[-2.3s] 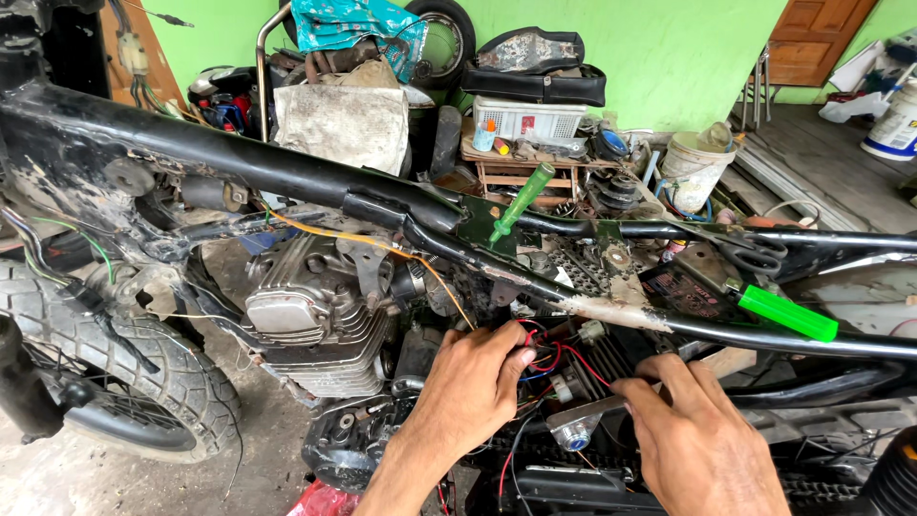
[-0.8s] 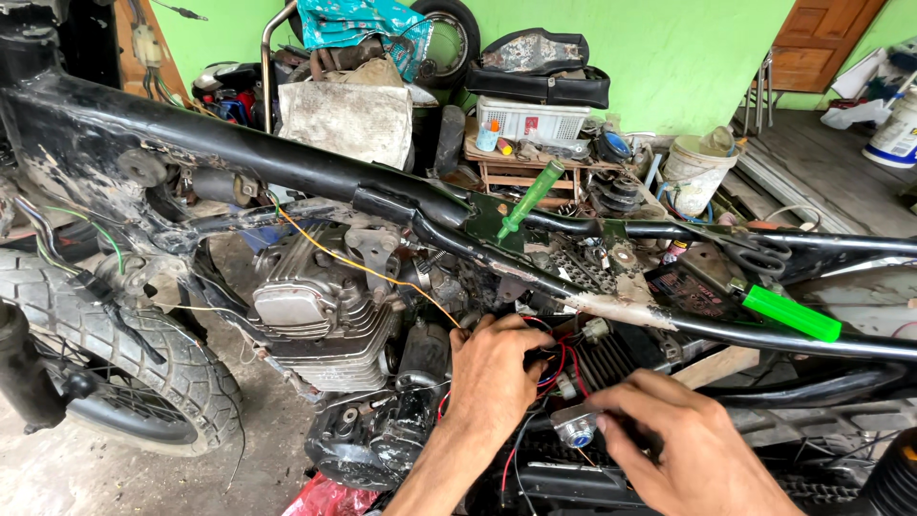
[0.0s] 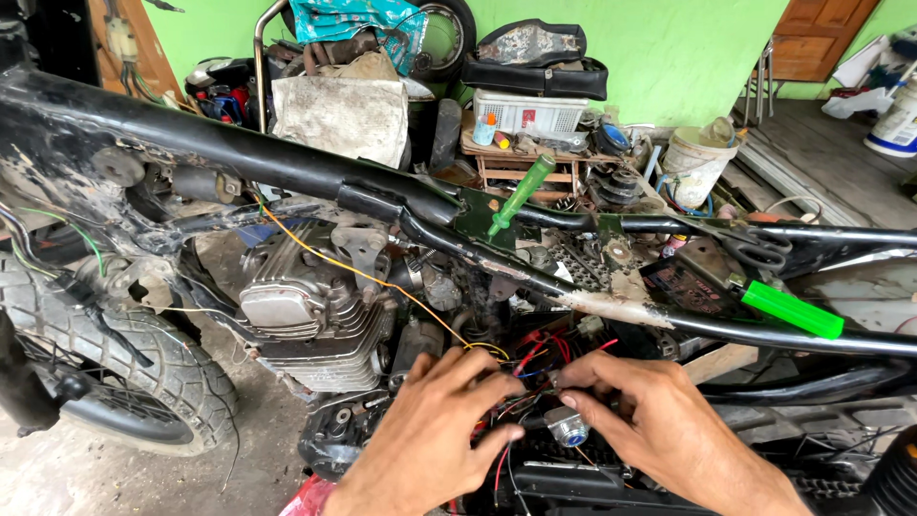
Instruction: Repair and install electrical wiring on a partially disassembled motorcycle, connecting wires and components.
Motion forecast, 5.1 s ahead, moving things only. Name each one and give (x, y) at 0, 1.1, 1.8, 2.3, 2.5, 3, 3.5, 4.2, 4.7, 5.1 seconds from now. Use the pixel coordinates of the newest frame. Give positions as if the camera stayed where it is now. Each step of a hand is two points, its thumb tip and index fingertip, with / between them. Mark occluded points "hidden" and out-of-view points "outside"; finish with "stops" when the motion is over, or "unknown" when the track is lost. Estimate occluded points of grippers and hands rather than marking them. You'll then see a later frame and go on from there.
thin red wire: (565, 353) (559, 375) (562, 378) (564, 382) (565, 385) (570, 383) (574, 375) (569, 373) stops
black sleeved cable with wire ends: (527, 424) (514, 473) (514, 476) (514, 476) (514, 478) (531, 404) (507, 405) (550, 388) (527, 397) (526, 400)
left hand: (526, 435)/(520, 398) (552, 375)/(558, 375) (555, 375)/(554, 346) (559, 382)/(557, 346) (555, 394)/(558, 343) (561, 404)/(547, 378) (545, 396)/(529, 400) (549, 380)/(560, 388) (552, 384)/(560, 385) (555, 385)/(561, 390)
right hand: (566, 401)/(564, 393) (570, 392)/(554, 353) (576, 390)/(563, 362) (574, 391)/(573, 396) (575, 389)/(570, 393) (581, 393)/(570, 377) (576, 392)/(578, 383) (579, 384)/(570, 375) (580, 392)/(574, 362) (581, 397)/(581, 365)

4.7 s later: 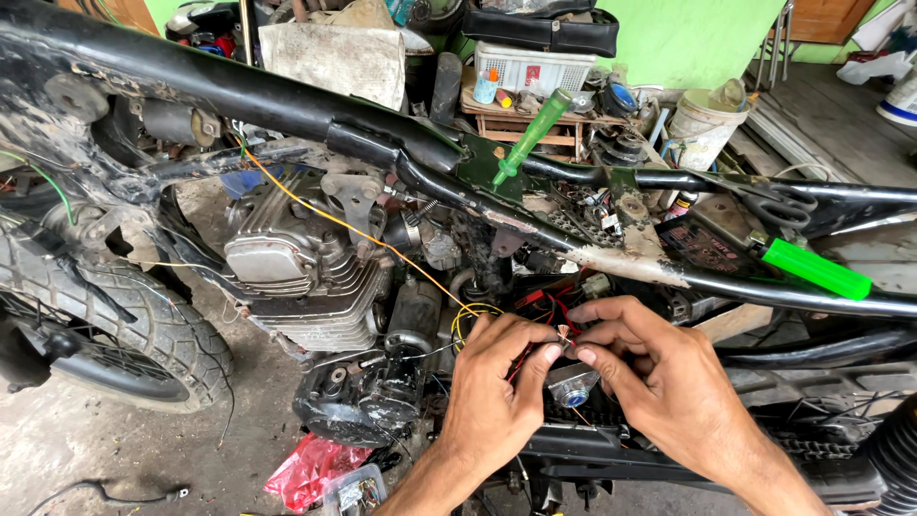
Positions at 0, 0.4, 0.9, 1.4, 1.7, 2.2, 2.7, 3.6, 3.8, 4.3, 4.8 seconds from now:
thin red wire: (566, 337) (567, 341) (570, 347) (572, 348) (571, 346) (570, 347) (576, 344) (572, 345) stops
left hand: (554, 344)/(562, 346) (558, 346)/(563, 351) (560, 345)/(567, 357) (559, 346)/(566, 356) (561, 351)/(563, 343) (562, 355)/(563, 357) (538, 358)/(567, 356) (555, 347)/(560, 355) (552, 346)/(562, 356) (543, 352)/(564, 358) (561, 344)/(564, 358)
right hand: (582, 354)/(577, 323) (583, 359)/(585, 327) (583, 361)/(564, 338) (585, 365)/(565, 342) (585, 363)/(575, 339) (586, 361)/(576, 351) (587, 349)/(589, 363) (582, 361)/(580, 350) (585, 360)/(576, 343) (587, 360)/(577, 357) (581, 365)/(582, 346)

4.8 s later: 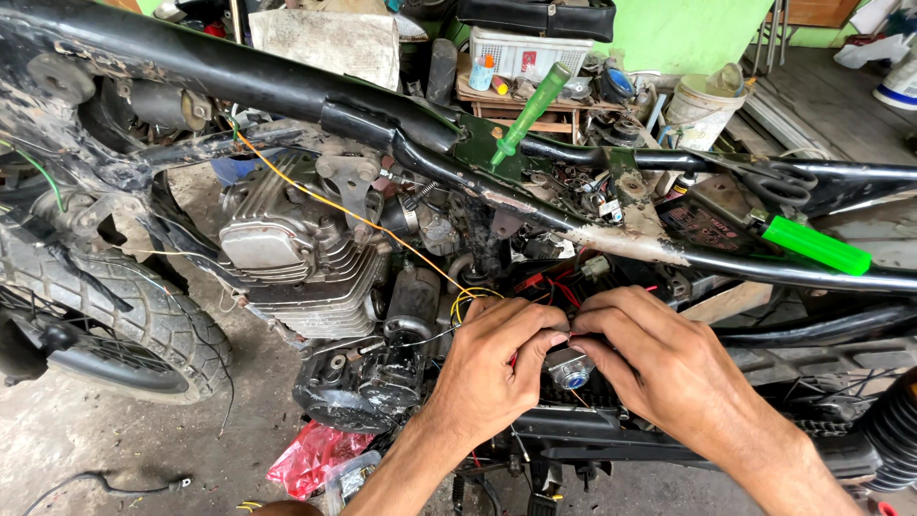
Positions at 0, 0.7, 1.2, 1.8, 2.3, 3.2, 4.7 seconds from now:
thin red wire: (570, 333) (581, 314) (575, 316) (567, 331) (560, 326) (558, 321) (564, 317)
black sleeved cable with wire ends: hidden (513, 339) (548, 346) (512, 341) (504, 335) hidden hidden
left hand: (558, 325)/(560, 339) (549, 325)/(556, 332) (541, 318)/(553, 331) (553, 324)/(556, 334) (546, 313)/(556, 326) (552, 338)/(552, 337) (559, 350)/(562, 336)
right hand: (578, 345)/(579, 327) (571, 342)/(567, 346) (566, 360)/(565, 366) (574, 343)/(574, 328) (566, 337)/(566, 325) (571, 337)/(564, 327) (580, 337)/(579, 334)

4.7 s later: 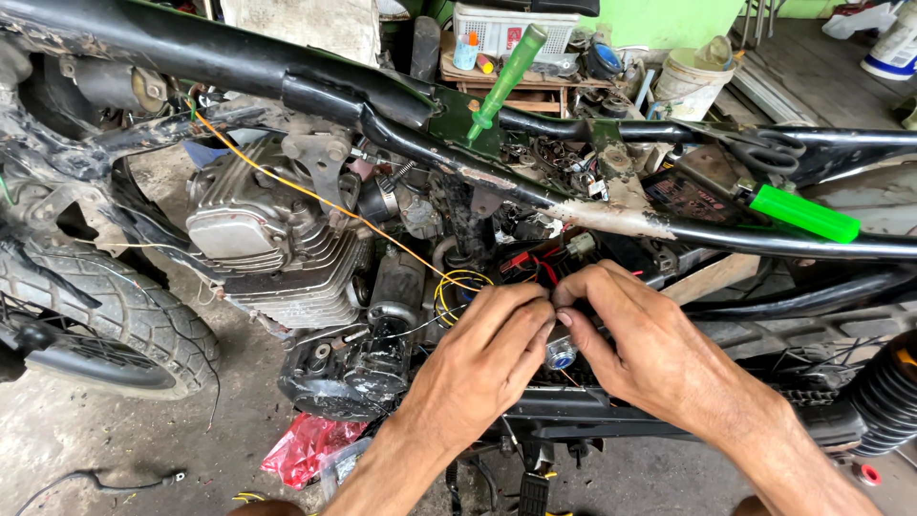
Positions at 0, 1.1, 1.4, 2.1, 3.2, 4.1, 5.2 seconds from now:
thin red wire: (553, 298) (544, 305) (555, 305) (535, 321) (548, 322) (552, 326) (556, 330)
black sleeved cable with wire ends: hidden (498, 409) (499, 410) (499, 393) (525, 332) (511, 413) (517, 358)
left hand: (548, 332)/(551, 318) (539, 313)/(540, 306) (511, 318)/(545, 293) (528, 322)/(529, 324) (533, 335)/(529, 314) (532, 341)/(535, 321) (547, 340)/(549, 339)
right hand: (569, 318)/(569, 315) (547, 314)/(577, 271) (553, 313)/(573, 281) (549, 325)/(560, 301) (564, 326)/(576, 298) (567, 330)/(582, 311) (571, 338)/(572, 318)

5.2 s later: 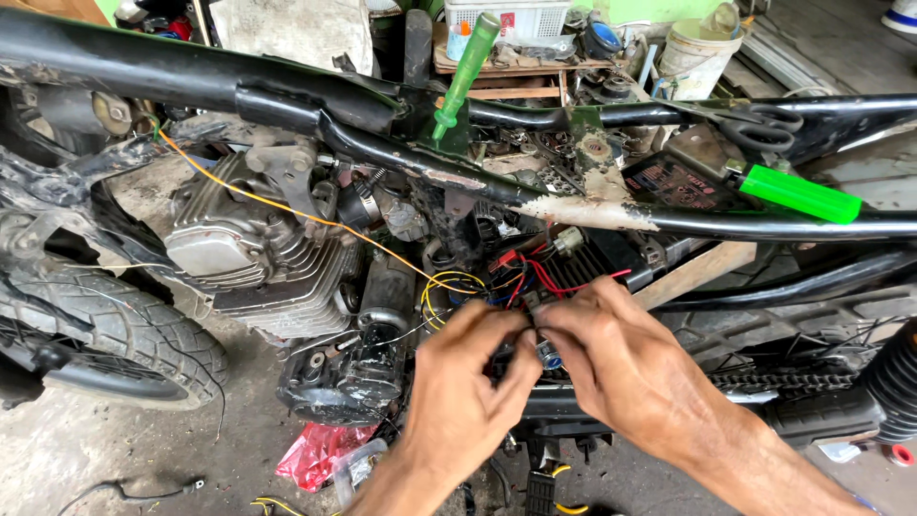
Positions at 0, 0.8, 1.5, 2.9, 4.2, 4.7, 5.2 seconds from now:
thin red wire: (539, 328) (539, 324) (542, 305) (542, 308) (526, 312) (531, 323) (534, 315)
black sleeved cable with wire ends: (502, 358) (503, 356) (509, 338) (482, 413) (488, 411) (495, 406) (497, 420)
left hand: (531, 338)/(534, 337) (532, 335)/(536, 330) (543, 326)/(525, 279) (518, 324)/(528, 307) (504, 333)/(512, 315) (528, 327)/(522, 338) (518, 329)/(524, 316)
right hand: (554, 335)/(551, 316) (554, 331)/(561, 310) (560, 312)/(550, 296) (545, 316)/(544, 309) (538, 317)/(534, 309) (541, 323)/(537, 311) (542, 321)/(540, 314)

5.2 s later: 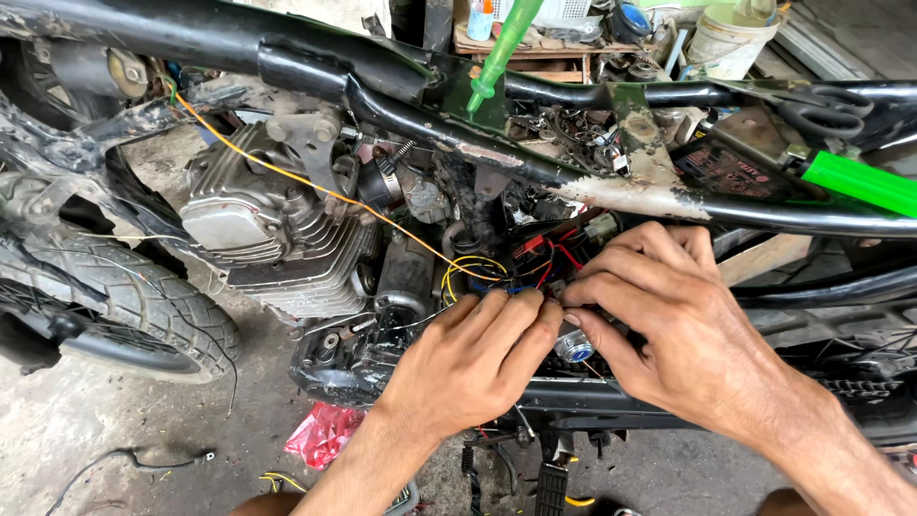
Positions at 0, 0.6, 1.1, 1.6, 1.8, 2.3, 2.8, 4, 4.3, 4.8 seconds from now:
black sleeved cable with wire ends: (520, 416) (540, 325) (536, 321) (537, 328) (538, 332) (545, 328) (546, 330) (524, 313) (518, 308) (515, 307)
left hand: (546, 321)/(551, 308) (555, 317)/(554, 288) (564, 308)/(555, 296) (569, 303)/(563, 301) (568, 304)/(565, 303) (565, 316)/(561, 303) (565, 313)/(563, 309) (571, 324)/(569, 315) (557, 306)/(565, 303) (568, 310)/(568, 310)
right hand: (571, 313)/(568, 305) (576, 305)/(578, 294) (586, 304)/(584, 286) (588, 304)/(588, 291) (589, 309)/(585, 294) (588, 311)/(585, 301) (589, 315)/(585, 300) stops

